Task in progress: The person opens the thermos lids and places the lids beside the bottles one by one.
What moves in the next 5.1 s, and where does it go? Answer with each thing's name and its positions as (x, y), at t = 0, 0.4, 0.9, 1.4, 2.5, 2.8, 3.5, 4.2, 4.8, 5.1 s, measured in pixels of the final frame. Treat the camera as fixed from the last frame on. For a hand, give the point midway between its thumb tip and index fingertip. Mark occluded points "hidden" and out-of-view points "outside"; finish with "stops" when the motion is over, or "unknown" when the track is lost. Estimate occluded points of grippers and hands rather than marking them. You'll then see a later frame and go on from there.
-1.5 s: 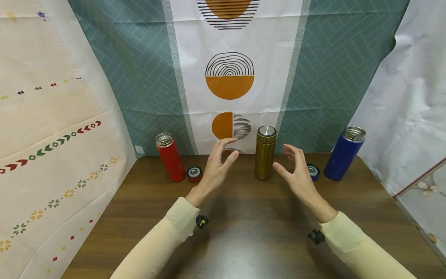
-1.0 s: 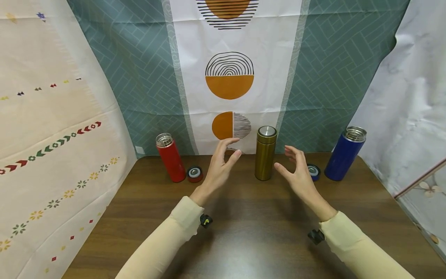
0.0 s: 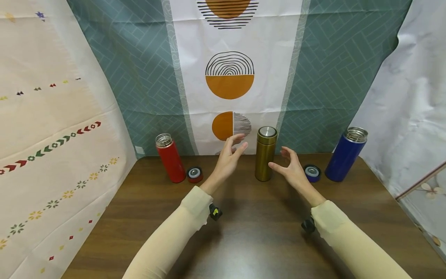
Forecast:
gold thermos bottle: (265, 160) (265, 160) (265, 160) (265, 160) (250, 168) (243, 174) (240, 182) stops
gold thermos lid: (268, 135) (268, 135) (268, 135) (267, 135) (250, 139) (241, 145) (239, 151) (243, 151) stops
left hand: (244, 139) (246, 137) (246, 136) (247, 136) (237, 138) (240, 143) (242, 149) (244, 148) (243, 151) (241, 150)
right hand: (275, 155) (269, 155) (264, 154) (261, 156) (245, 162) (238, 169) (235, 178) (239, 177) (237, 179) (238, 180)

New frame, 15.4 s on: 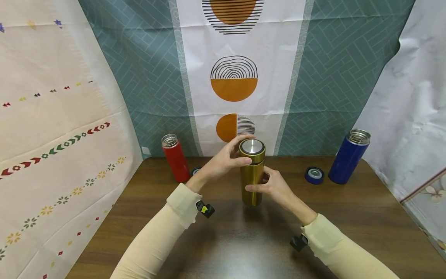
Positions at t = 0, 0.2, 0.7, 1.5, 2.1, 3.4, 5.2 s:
gold thermos bottle: (252, 182) (252, 182) (253, 182) (258, 178) (261, 173) (328, 171) hidden
gold thermos lid: (252, 150) (252, 151) (249, 146) (235, 136) (231, 135) (288, 168) (331, 198)
left hand: (252, 147) (253, 148) (250, 145) (236, 132) (232, 132) (288, 167) (329, 199)
right hand: (245, 178) (246, 179) (246, 180) (252, 176) (254, 172) (326, 169) unknown

